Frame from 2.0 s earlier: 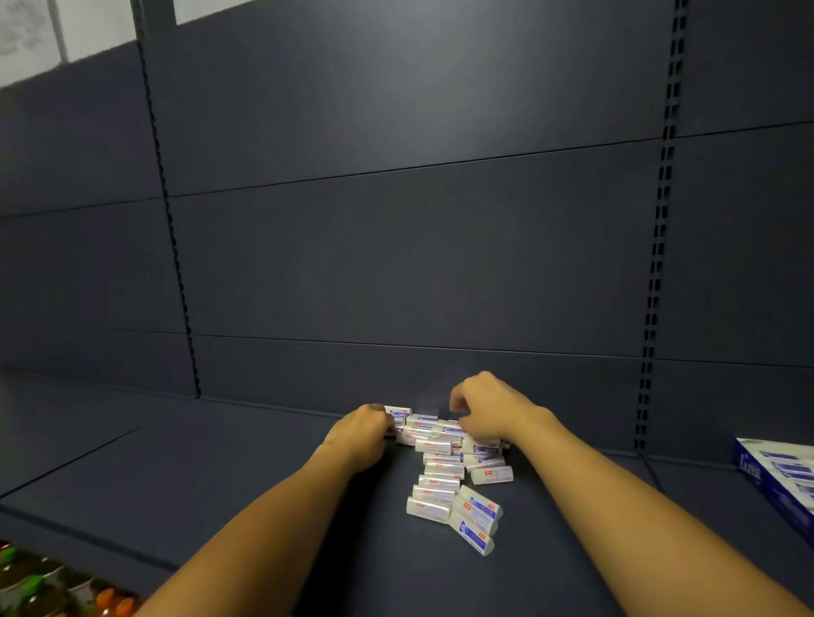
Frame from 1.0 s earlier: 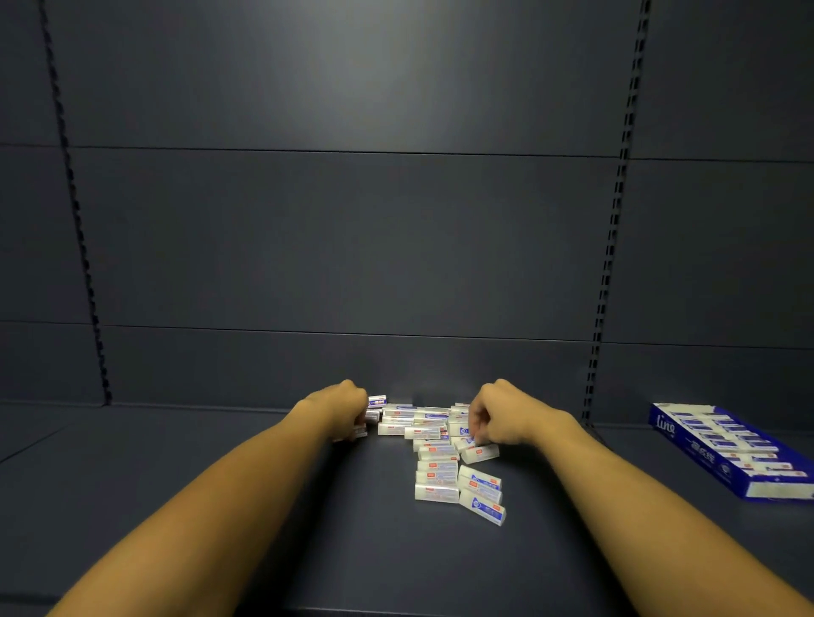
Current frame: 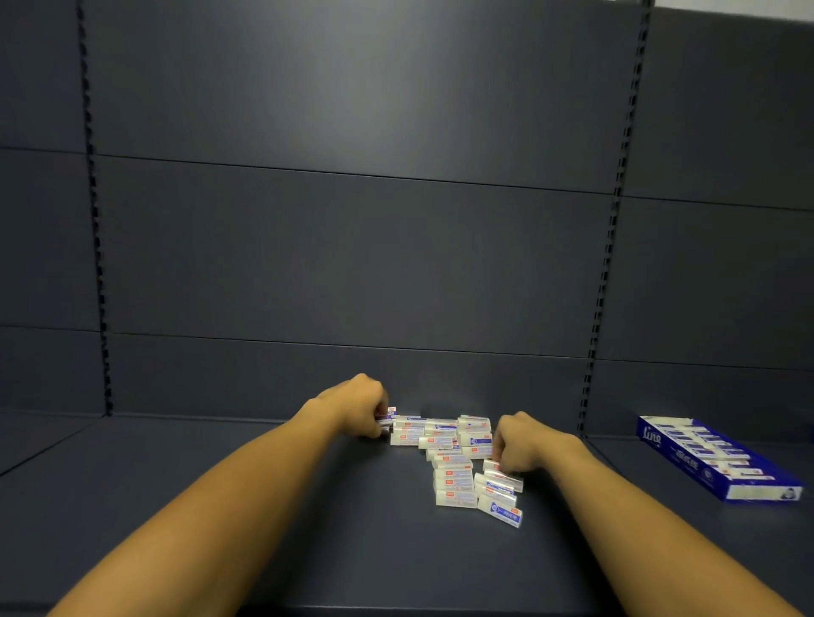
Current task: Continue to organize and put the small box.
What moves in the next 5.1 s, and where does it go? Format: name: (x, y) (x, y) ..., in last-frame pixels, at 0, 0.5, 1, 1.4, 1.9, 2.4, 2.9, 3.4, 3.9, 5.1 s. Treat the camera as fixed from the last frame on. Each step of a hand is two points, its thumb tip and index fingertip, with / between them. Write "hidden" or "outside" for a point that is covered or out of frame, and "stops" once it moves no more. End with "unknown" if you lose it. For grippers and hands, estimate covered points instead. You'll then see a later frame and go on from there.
small white and blue box: (388, 412) (421, 417) (501, 444) (581, 478) (714, 537) (748, 500) (725, 444) (728, 437) (729, 431) (735, 450)
small white and blue box: (492, 466) (538, 457) (614, 476) (724, 532) outside outside outside (758, 449) (737, 443) (740, 450)
left hand: (376, 428)/(378, 418) (418, 429)/(416, 419) (491, 452)/(497, 438) (561, 488)/(564, 472) (678, 536)/(677, 522) (716, 501)/(716, 486) (704, 449)/(700, 436) (717, 446)/(708, 430) (707, 442)/(703, 427) (717, 460)/(709, 445)
right hand: (506, 462)/(501, 460) (555, 464)/(545, 456) (634, 492)/(623, 478) (762, 548)/(740, 538) outside outside outside (768, 458)/(750, 441) (743, 450)/(726, 435) (743, 455)/(724, 436)

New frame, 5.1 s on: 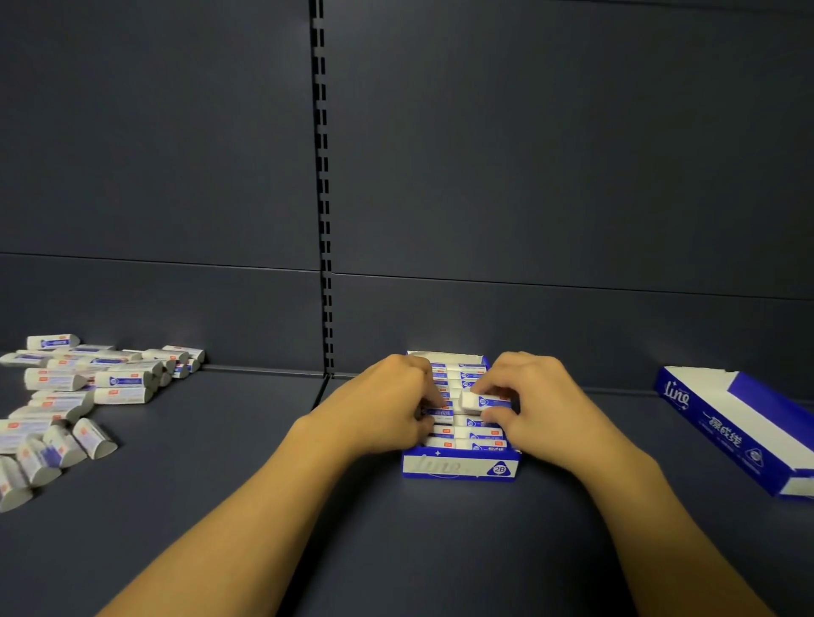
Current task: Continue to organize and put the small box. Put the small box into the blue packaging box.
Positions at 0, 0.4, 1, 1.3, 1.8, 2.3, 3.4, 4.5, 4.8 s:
small white and blue box: (439, 405) (439, 415) (440, 416) (439, 414) (426, 426) hidden hidden hidden hidden
small white and blue box: (483, 402) (476, 414) (473, 416) (471, 416) (465, 427) hidden hidden hidden hidden
left hand: (438, 415)/(449, 394) (432, 411)/(443, 397) (430, 413)/(441, 398) (425, 404)/(437, 391) (333, 403)/(361, 386) (93, 468)/(129, 438) outside outside outside/(16, 334)
right hand: (476, 409)/(469, 382) (472, 421)/(462, 396) (466, 423)/(456, 395) (462, 416)/(466, 401) (446, 400)/(446, 384) (341, 455)/(342, 429) outside/(16, 437) (106, 397)/(106, 373) (114, 381)/(106, 369)

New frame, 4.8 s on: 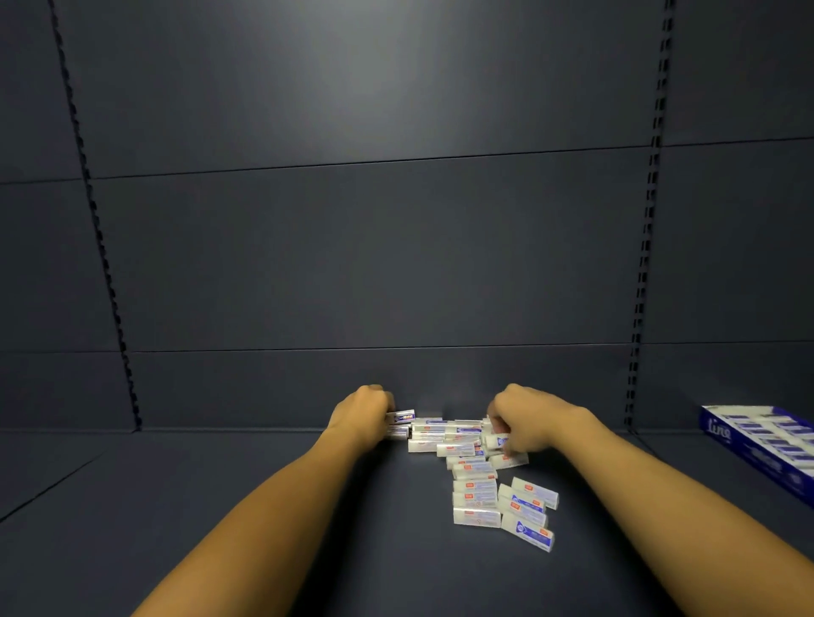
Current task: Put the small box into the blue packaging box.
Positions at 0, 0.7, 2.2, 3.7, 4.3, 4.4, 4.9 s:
small white and blue box: (399, 416) (408, 412) (666, 475) (807, 433) (798, 445) (807, 445) (813, 459)
small white and blue box: (500, 441) (512, 427) outside outside outside outside outside
left hand: (378, 415)/(386, 412) (391, 411)/(396, 410) (645, 477)/(650, 468) outside/(806, 424) (813, 451)/(792, 431) outside/(798, 436) outside/(806, 441)
right hand: (512, 446)/(508, 436) (516, 434)/(512, 426) outside outside outside outside outside

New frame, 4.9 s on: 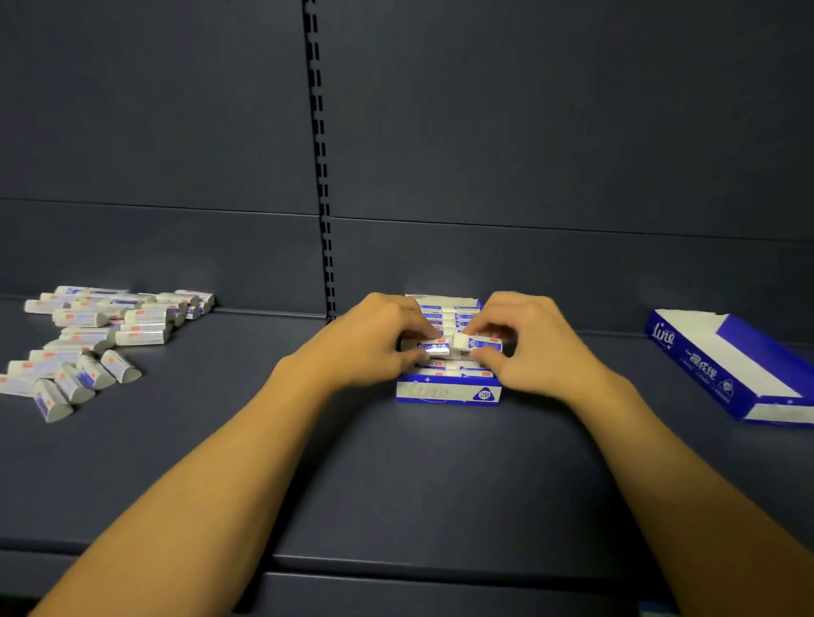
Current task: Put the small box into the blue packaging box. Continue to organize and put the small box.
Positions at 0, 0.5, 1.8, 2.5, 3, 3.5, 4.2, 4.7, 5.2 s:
left hand: (427, 352)/(437, 330) (425, 358)/(440, 331) (408, 321)/(418, 314) (209, 311)/(230, 299) outside/(8, 353) outside outside outside/(6, 295) (20, 297)/(35, 301)
right hand: (473, 353)/(468, 334) (465, 360)/(462, 339) (467, 345)/(464, 322) (383, 326)/(374, 317) (231, 366)/(229, 358) (48, 414)/(64, 403) (83, 302)/(87, 299) (89, 284)/(82, 273) (100, 288)/(95, 277)

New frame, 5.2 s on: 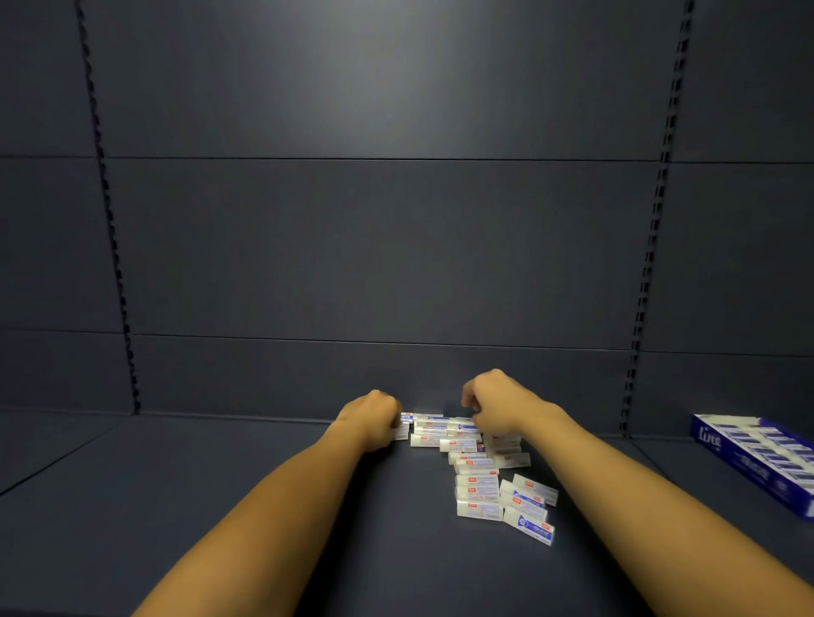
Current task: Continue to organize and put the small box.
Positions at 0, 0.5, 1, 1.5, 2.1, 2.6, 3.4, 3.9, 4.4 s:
small white and blue box: (404, 417) (385, 425) (351, 433) (345, 429) (424, 418) (537, 450) outside outside (805, 450)
small white and blue box: (427, 440) (427, 440) (415, 439) (402, 440) (477, 425) (657, 480) outside outside outside
left hand: (386, 424)/(388, 427) (375, 435)/(371, 429) (335, 437)/(345, 427) (330, 435)/(339, 425) (412, 426)/(419, 415) (527, 456)/(538, 443) outside outside outside
right hand: (485, 417)/(467, 407) (450, 427)/(436, 425) (433, 431)/(424, 432) (412, 441)/(406, 433) (476, 443)/(476, 423) (680, 497)/(664, 482) outside outside outside

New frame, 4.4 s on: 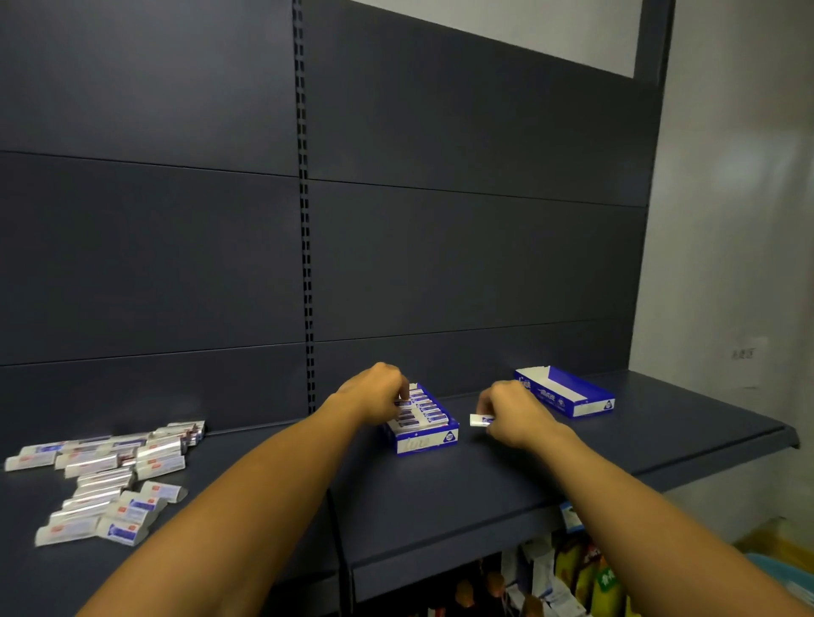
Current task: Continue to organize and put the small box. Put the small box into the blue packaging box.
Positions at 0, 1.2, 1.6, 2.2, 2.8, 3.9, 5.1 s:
small white and blue box: (402, 403) (403, 408) (412, 421) (412, 431) (412, 431) (407, 432) hidden
small white and blue box: (481, 420) (432, 410) (437, 412) (434, 419) (432, 427) (434, 425) hidden
left hand: (398, 406)/(404, 393) (401, 409)/(400, 397) (409, 421)/(414, 409) (407, 428)/(411, 417) (407, 427)/(412, 418) (351, 401)/(353, 401) (88, 532)/(106, 510)
right hand: (492, 428)/(482, 418) (436, 418)/(428, 405) (436, 420)/(431, 408) (437, 426)/(433, 412) (436, 427)/(432, 421) (437, 387)/(435, 383) (290, 481)/(277, 476)

